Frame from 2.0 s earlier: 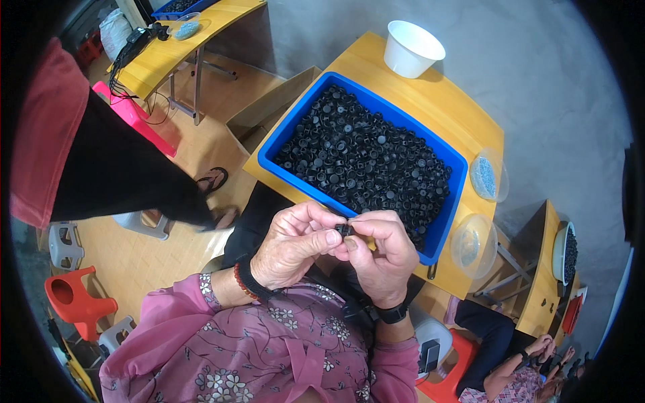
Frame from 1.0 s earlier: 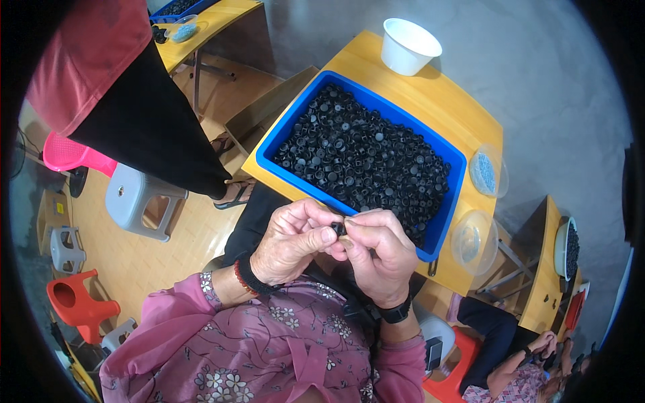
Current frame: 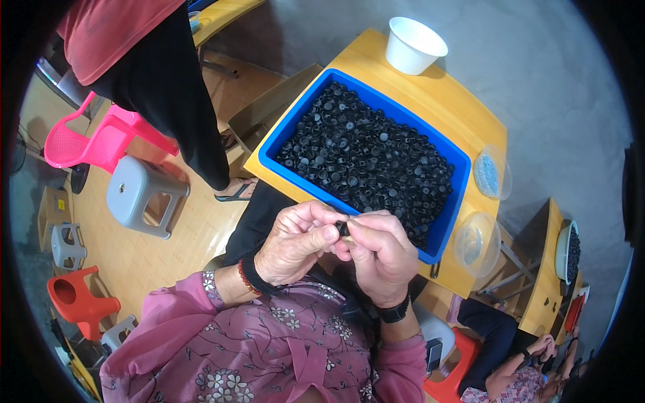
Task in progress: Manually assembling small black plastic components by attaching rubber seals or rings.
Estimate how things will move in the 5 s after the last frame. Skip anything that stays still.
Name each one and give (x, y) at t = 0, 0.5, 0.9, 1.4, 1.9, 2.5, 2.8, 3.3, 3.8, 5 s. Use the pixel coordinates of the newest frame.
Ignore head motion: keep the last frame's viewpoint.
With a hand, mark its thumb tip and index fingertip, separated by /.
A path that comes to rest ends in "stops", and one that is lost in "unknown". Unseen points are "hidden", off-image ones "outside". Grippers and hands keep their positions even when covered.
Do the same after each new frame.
left hand: (327, 229)/(338, 220) (329, 229)/(339, 224) (327, 227)/(335, 223) (322, 217)/(327, 221) (325, 215)/(327, 219) (333, 213)/(342, 220) (336, 219)/(344, 224) (329, 219)/(338, 226) (335, 217)/(347, 213) (337, 238)/(338, 230)
right hand: (350, 236)/(353, 228) (352, 237)/(358, 227) (351, 235)/(356, 228) (333, 235)/(345, 219) (336, 234)/(344, 216) (346, 233)/(356, 221) (348, 233)/(358, 220) (341, 229)/(351, 223) (355, 233)/(362, 208) (350, 240)/(354, 231)

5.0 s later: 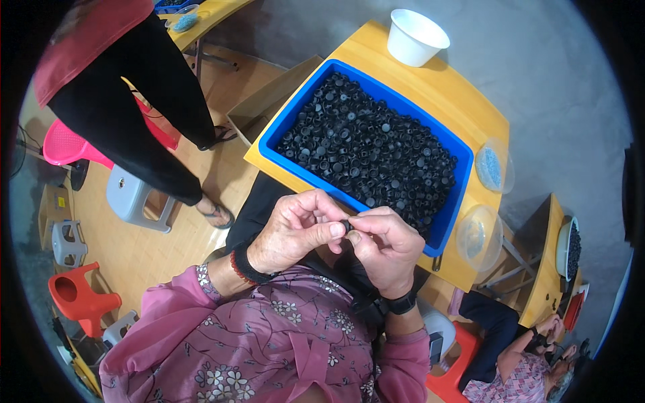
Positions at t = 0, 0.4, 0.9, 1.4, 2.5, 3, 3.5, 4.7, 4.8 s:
small black plastic cap: (346, 227) (346, 224) (343, 227) (340, 232) (338, 223) (336, 223) (351, 226) (355, 197) (358, 198)
small dark metal snips: (437, 262) (437, 262) (437, 262) (437, 262) (437, 262) (437, 262) (437, 262) (427, 278) (427, 280)
left hand: (339, 230)/(340, 221) (342, 237)/(341, 217) (337, 240)/(338, 219) (335, 243)/(336, 225) (333, 235)/(335, 214) (330, 234)/(330, 214) (345, 229)/(347, 216) (346, 194)/(359, 187) (349, 195)/(362, 187)
right hand: (353, 231)/(357, 223) (354, 233)/(357, 219) (351, 235)/(358, 222) (347, 238)/(358, 227) (342, 231)/(354, 220) (345, 230)/(356, 219) (382, 243)/(390, 239) (425, 290)/(427, 279) (424, 293)/(428, 281)

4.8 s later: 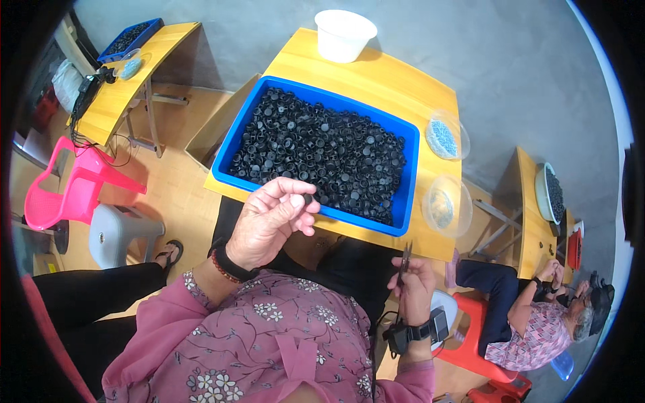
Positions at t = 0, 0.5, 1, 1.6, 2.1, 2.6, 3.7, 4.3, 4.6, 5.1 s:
small black plastic cap: (306, 198) (325, 197) (316, 180) (316, 169) (317, 170) (317, 172) (312, 173) (305, 168) (303, 164) (303, 163)
small dark metal snips: (405, 260) (397, 246) (346, 195) (330, 182) (331, 181) (326, 181) (324, 183) (316, 182) stops
left hand: (296, 198)/(308, 188) (311, 189)/(329, 187) (301, 176)/(315, 174) (300, 165)/(311, 164) (309, 171)/(314, 164) (312, 174)/(312, 168) (311, 177)/(307, 170) (298, 168)/(292, 174) (295, 165)/(291, 169) (303, 160)/(292, 167)
right hand: (405, 273)/(406, 261) (391, 255)/(381, 232) (344, 202)/(339, 184) (329, 188)/(328, 169) (330, 189)/(332, 169) (328, 190)/(328, 172) (325, 193)/(327, 175) (316, 187)/(311, 176) (314, 185)/(308, 174) (313, 177)/(304, 166)

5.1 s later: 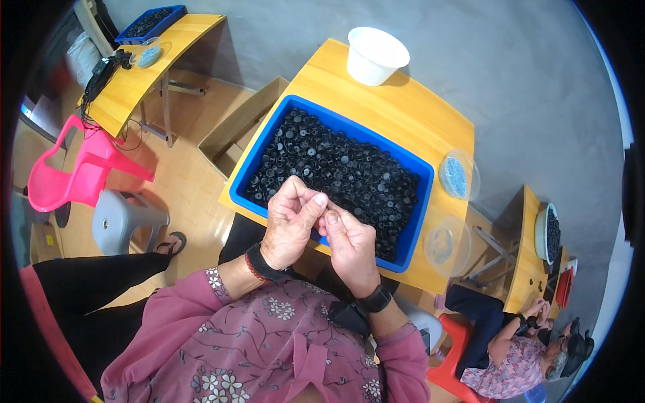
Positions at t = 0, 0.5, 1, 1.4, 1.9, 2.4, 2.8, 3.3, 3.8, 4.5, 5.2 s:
small black plastic cap: (322, 202) (323, 201) (323, 200) (324, 204) (323, 208) (324, 211) (319, 206) (327, 211) (328, 212) (327, 217) (324, 210)
small dark metal snips: (331, 211) (334, 212) (337, 213) (335, 211) (329, 214) (334, 221) (338, 226) (341, 226) (342, 226) (338, 233) (337, 228)
left hand: (322, 198)/(311, 202) (323, 187)/(314, 193) (317, 201)/(315, 196) (322, 207)/(317, 199) (324, 215)/(313, 205) (325, 221)/(314, 207) (322, 216)/(315, 195) (328, 223)/(323, 204) (324, 222)/(323, 206) (322, 223)/(323, 209) (311, 207)/(316, 201)
right hand: (330, 214)/(321, 200) (330, 206)/(318, 197) (341, 227)/(340, 210) (335, 225)/(341, 204) (333, 224)/(329, 210) (334, 229)/(330, 211) (340, 241)/(338, 219) (350, 234)/(337, 229) (348, 237)/(341, 231) (344, 241)/(338, 232) (348, 238)/(338, 231)

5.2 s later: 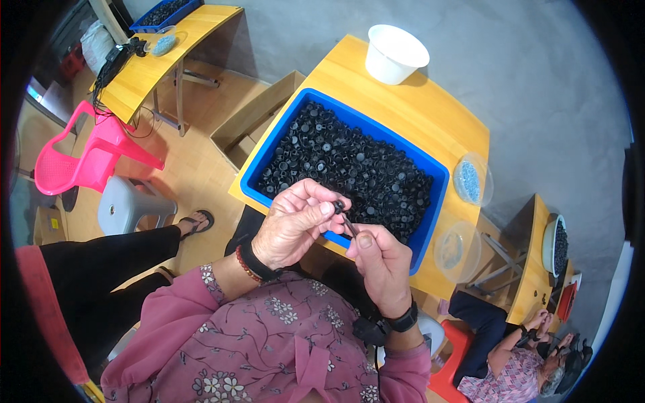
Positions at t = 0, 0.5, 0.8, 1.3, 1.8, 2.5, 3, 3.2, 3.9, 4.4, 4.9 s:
small black plastic cap: (338, 207) (337, 206) (338, 207) (338, 209) (337, 204) (354, 222) (349, 223) (346, 224) (345, 224) (338, 212) (339, 212)
small dark metal snips: (350, 226) (348, 223) (348, 223) (344, 225) (433, 258) (374, 240) (357, 233) (354, 233) (350, 232) (346, 221) (346, 222)
left hand: (324, 203)/(330, 197) (325, 206)/(327, 198) (328, 210)/(328, 196) (330, 212)/(328, 195) (328, 200)/(339, 191) (347, 222)/(348, 212) (342, 220)/(343, 217) (343, 225)/(341, 217) (343, 229)/(335, 225) (330, 208)/(331, 211) (326, 204)/(330, 212)
right hand: (361, 237)/(350, 229) (360, 233)/(348, 225) (359, 231)/(349, 228) (349, 237)/(353, 222) (430, 268)/(432, 256) (368, 248)/(376, 227) (354, 246)/(366, 224) (352, 244)/(363, 223) (353, 241)/(346, 228) (348, 236)/(351, 217) (348, 236)/(353, 217)

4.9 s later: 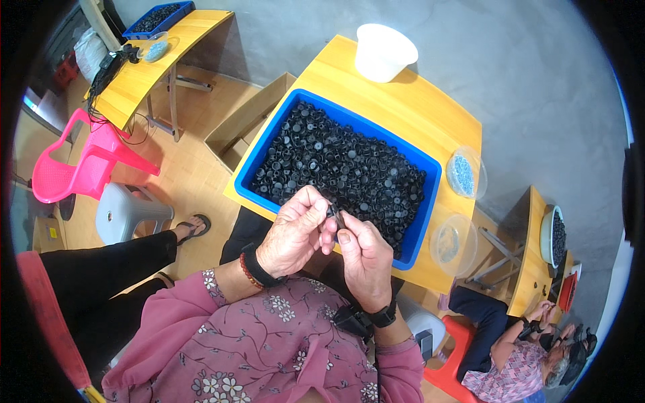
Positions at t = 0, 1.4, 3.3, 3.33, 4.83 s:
small black plastic cap: (331, 209) (328, 204) (332, 209) (333, 210) (346, 227)
small dark metal snips: (339, 219) (332, 214) (336, 215) (337, 217) (373, 230)
left hand: (318, 201)/(322, 209) (322, 200)/(316, 208) (326, 207)/(321, 211) (325, 206)/(321, 210) (342, 236)/(345, 219)
right hand: (342, 233)/(345, 214) (339, 223)/(326, 213) (345, 222)/(331, 213) (346, 223)/(333, 214) (351, 235)/(358, 227)

